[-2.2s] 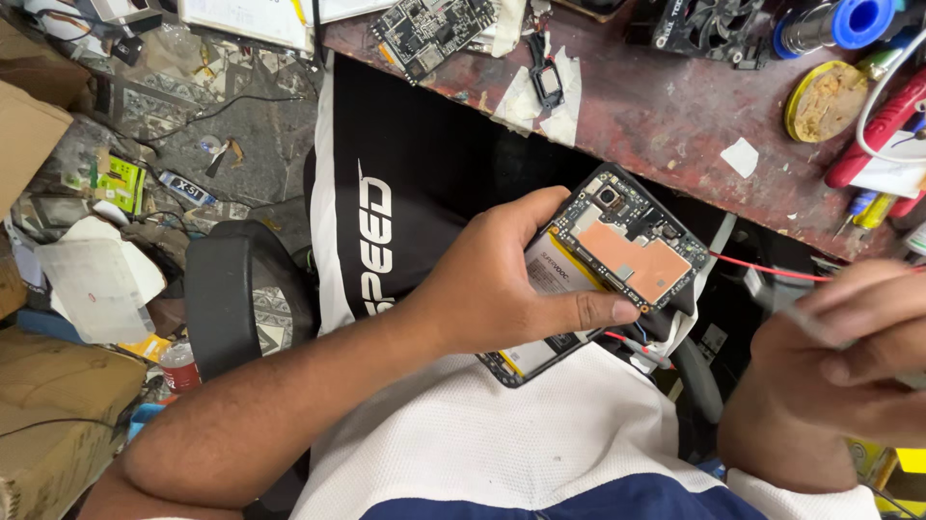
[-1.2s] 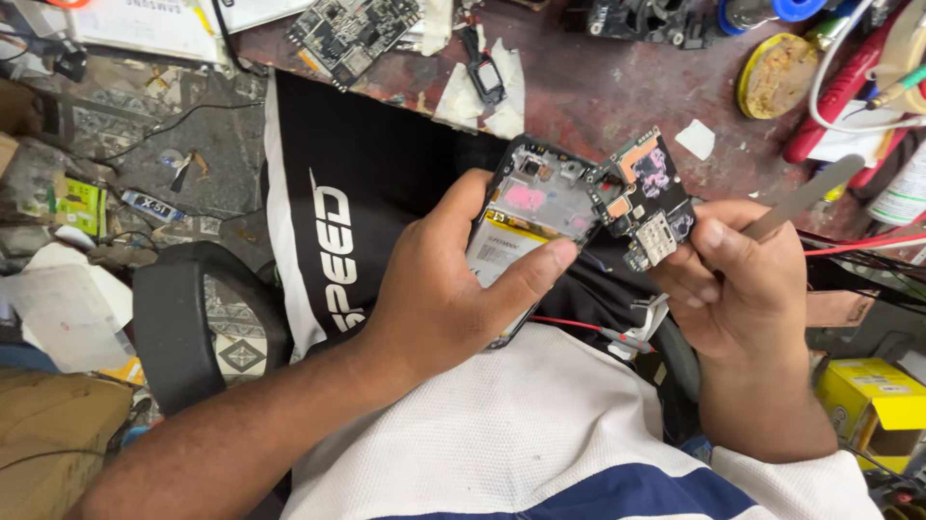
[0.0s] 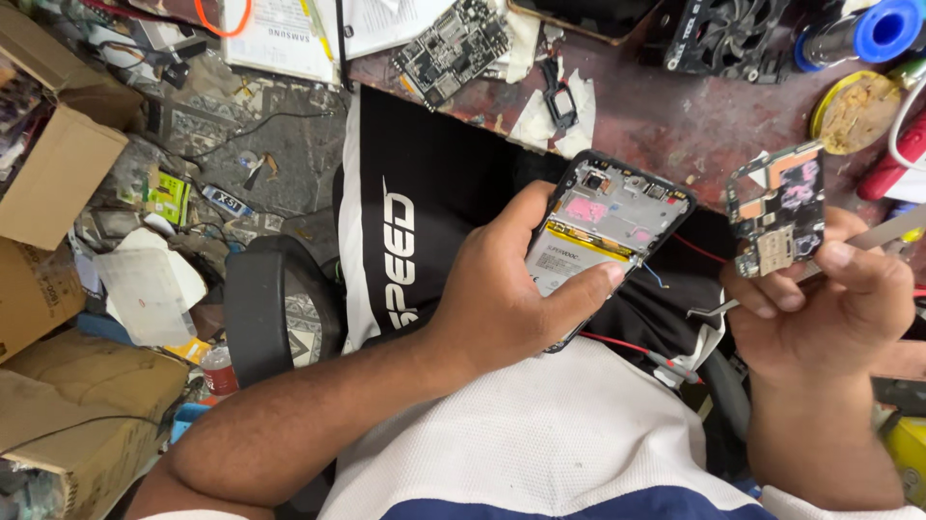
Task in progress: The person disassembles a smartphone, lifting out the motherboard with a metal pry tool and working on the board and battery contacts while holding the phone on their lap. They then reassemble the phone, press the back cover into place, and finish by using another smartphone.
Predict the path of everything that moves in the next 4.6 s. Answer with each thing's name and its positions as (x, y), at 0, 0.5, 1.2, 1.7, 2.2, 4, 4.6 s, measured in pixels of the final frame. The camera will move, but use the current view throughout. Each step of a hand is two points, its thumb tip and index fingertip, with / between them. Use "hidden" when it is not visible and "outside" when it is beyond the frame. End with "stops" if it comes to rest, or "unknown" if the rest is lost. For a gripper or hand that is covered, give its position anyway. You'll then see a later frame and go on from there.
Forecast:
opened smartphone body with battery: (593, 248) (595, 251) (591, 251) (600, 256) (614, 265) hidden hidden
phone motherboard with copper shield: (777, 209) (781, 215) (760, 223) (748, 222) (758, 226) (887, 203) (833, 219)
curved metal tweezers: (854, 246) (867, 241) (842, 232) (830, 234) (843, 238) outside outside
left hand: (611, 274)/(592, 225) (603, 270)/(587, 225) (603, 261)/(589, 225) (607, 263)/(590, 232) (592, 260)/(593, 241) unknown
right hand: (849, 254)/(811, 283) (851, 253)/(824, 285) (818, 247)/(816, 277) (807, 245)/(805, 279) (817, 253)/(812, 285) outside/(923, 279) (879, 283)/(868, 284)

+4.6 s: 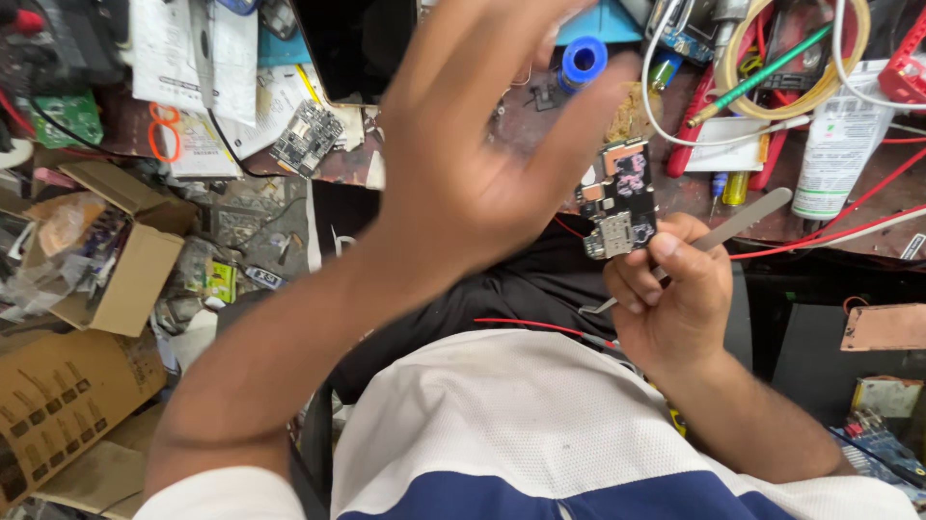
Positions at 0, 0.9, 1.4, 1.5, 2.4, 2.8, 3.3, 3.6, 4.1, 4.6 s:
phone motherboard with copper shield: (618, 199) (487, 264) (492, 307) (490, 308) (501, 296) (503, 294) (500, 282) (495, 279) (498, 288) (497, 291)
curved metal tweezers: (705, 243) (588, 281) (625, 330) (623, 334) (609, 311) (610, 308) (606, 293) (605, 287) (609, 299) (609, 302)
left hand: (619, 70)/outside (428, 331)/(447, 212) (412, 349)/(472, 253) (411, 349)/(477, 255) (417, 358)/(470, 249) (417, 357)/(461, 248) (435, 350)/(459, 240) (434, 345)/(458, 238) (426, 348)/(464, 243) (428, 351)/(468, 239)
right hand: (666, 244)/(661, 246) (526, 318)/(540, 259) (536, 337)/(550, 272) (533, 334)/(547, 275) (546, 325)/(568, 264) (548, 320)/(573, 260) (540, 301)/(558, 244) (536, 293)/(548, 237) (541, 303)/(556, 246) (538, 317)/(557, 257)

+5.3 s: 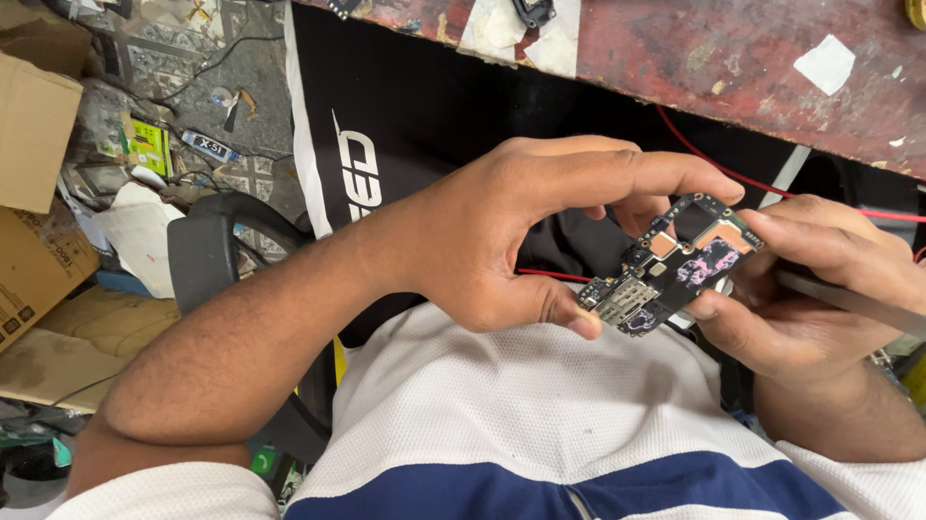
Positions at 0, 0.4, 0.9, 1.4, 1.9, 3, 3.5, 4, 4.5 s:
phone motherboard with copper shield: (671, 266) (667, 257) (666, 261) (660, 253) (758, 243) (722, 287) (727, 297) (720, 295) (709, 290)
curved metal tweezers: (851, 300) (858, 281) (818, 344) (758, 335) (779, 212) (737, 230) (731, 235) (730, 237) (724, 235)
left hand: (573, 361)/(692, 192) (586, 352)/(700, 192) (575, 342)/(699, 193) (585, 333)/(700, 181) (663, 325)/(691, 156) (681, 349)/(657, 232) (683, 356)/(658, 238) unknown
right hand: (688, 287)/(754, 210) (709, 258)/(784, 175) (631, 331)/(794, 205) (628, 304)/(774, 218) (882, 292)/(717, 132) (846, 312)/(666, 201) (820, 207)/(654, 226) (842, 275)/(672, 213) (840, 277)/(661, 232)

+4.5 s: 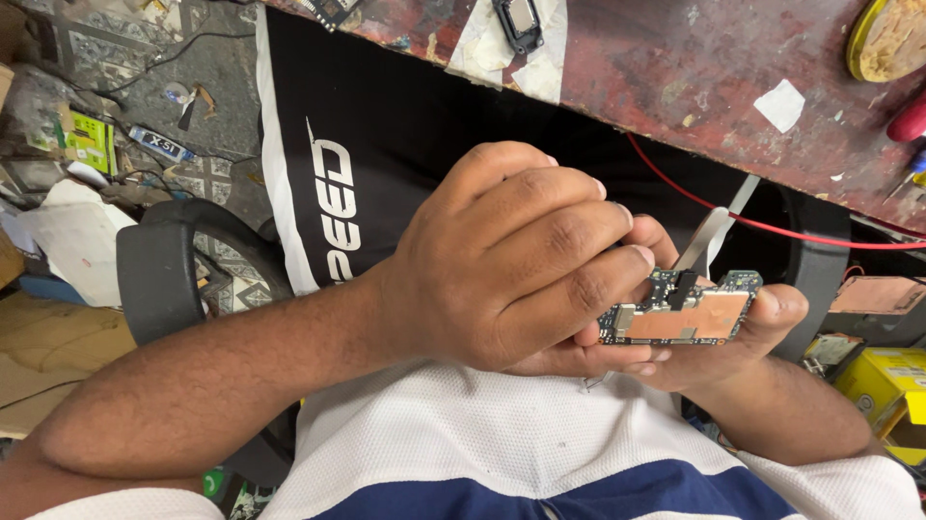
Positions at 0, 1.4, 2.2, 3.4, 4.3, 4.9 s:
phone motherboard with copper shield: (677, 309) (678, 314) (727, 296) (703, 286) (917, 297) (875, 234)
curved metal tweezers: (690, 257) (683, 260) (732, 238) (707, 233) (718, 335) (763, 290)
left hand: (660, 379)/(638, 263) (662, 362)/(642, 261) (503, 245)/(507, 230) (514, 229)/(511, 219) (659, 352)/(721, 347) unknown
right hand: (792, 299)/(633, 253) (785, 320)/(643, 220) (842, 308)/(701, 209) (813, 292)/(664, 207) outside outside/(877, 119)

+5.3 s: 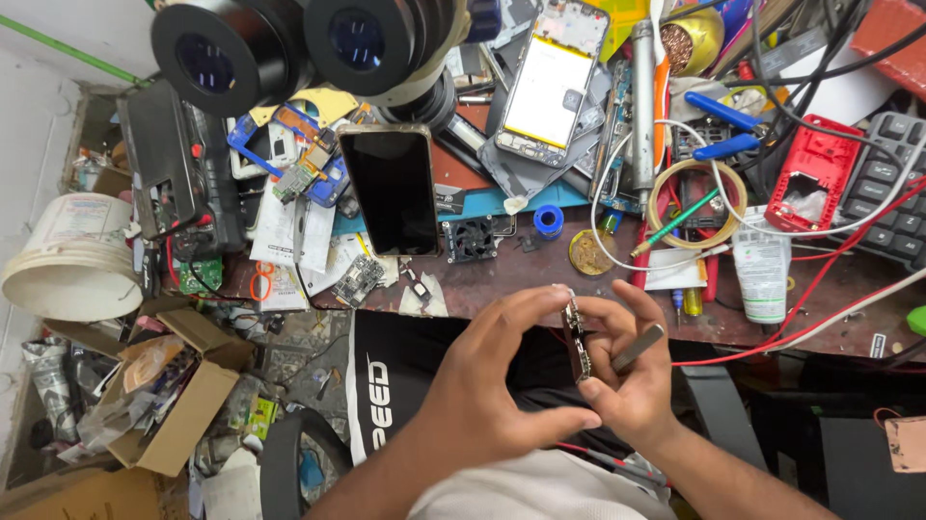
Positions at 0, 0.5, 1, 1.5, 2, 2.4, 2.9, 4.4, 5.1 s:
opened smartphone body with battery: (553, 81) (553, 81) (553, 81) (553, 81) (553, 81) (553, 81) (553, 81) (515, 394) (497, 415)
phone motherboard with copper shield: (576, 339) (558, 329) (528, 339) (530, 326) (551, 329) (575, 331) (605, 315) (593, 361) (564, 382)
curved metal tweezers: (631, 352) (631, 370) (629, 374) (684, 164) (664, 216) (664, 216) (664, 216) (664, 216) hidden
left hand: (591, 430)/(560, 295) (550, 388)/(551, 284) (528, 392)/(534, 296) (549, 363)/(529, 284) (565, 354)/(533, 294) (585, 355)/(564, 309) (645, 392)/(597, 298) (517, 461)/(483, 379) (467, 398)/(479, 410)
right hand: (579, 379)/(621, 280) (549, 375)/(622, 295) (540, 394)/(604, 296) (662, 171)/(682, 124) (573, 360)/(587, 326) (586, 356)/(594, 339) (625, 339)/(631, 331) (612, 373)/(617, 369) (582, 388)/(594, 388)

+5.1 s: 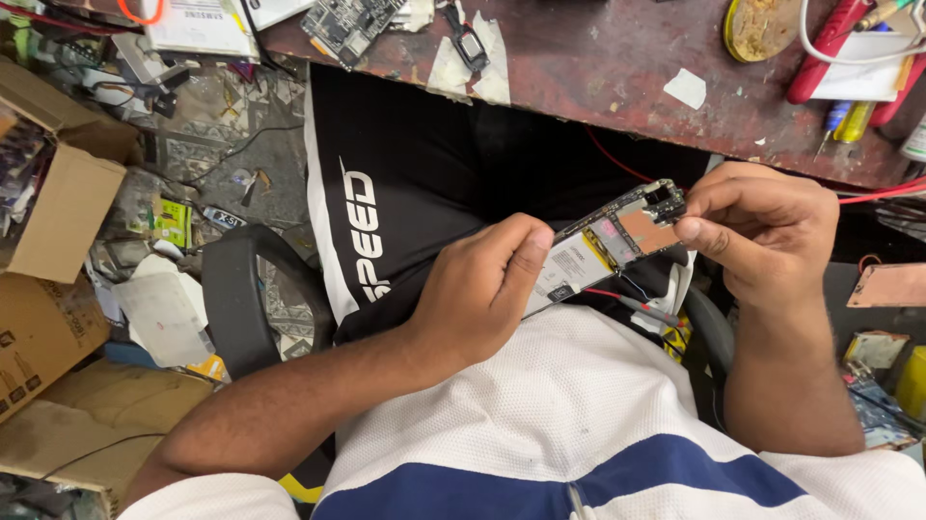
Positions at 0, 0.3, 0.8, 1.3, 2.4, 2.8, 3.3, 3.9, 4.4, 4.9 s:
opened smartphone body with battery: (582, 257) (581, 249) (587, 248) (581, 240) (582, 236) (585, 239) (586, 235) (588, 236) (597, 245) (580, 256)
phone motherboard with copper shield: (651, 217) (649, 224) (630, 222) (624, 210) (627, 214) (628, 217) (633, 213) (629, 206) (642, 213) (627, 247)
left hand: (545, 234)/(545, 247) (549, 235)/(547, 244) (554, 238)/(551, 249) (548, 233)/(548, 245) (559, 252)/(550, 241) (567, 259)/(553, 241) (563, 256)/(550, 237) (555, 248)/(546, 237) (593, 287)/(562, 234) (569, 238)/(555, 204)
right hand: (682, 226)/(693, 227) (679, 230)/(696, 231) (664, 235)/(678, 231) (659, 223)/(677, 208) (665, 224)/(680, 210) (657, 218)/(680, 206) (663, 220)/(682, 201) (662, 215)/(689, 198) (686, 215)/(697, 201) (683, 245)/(715, 234)

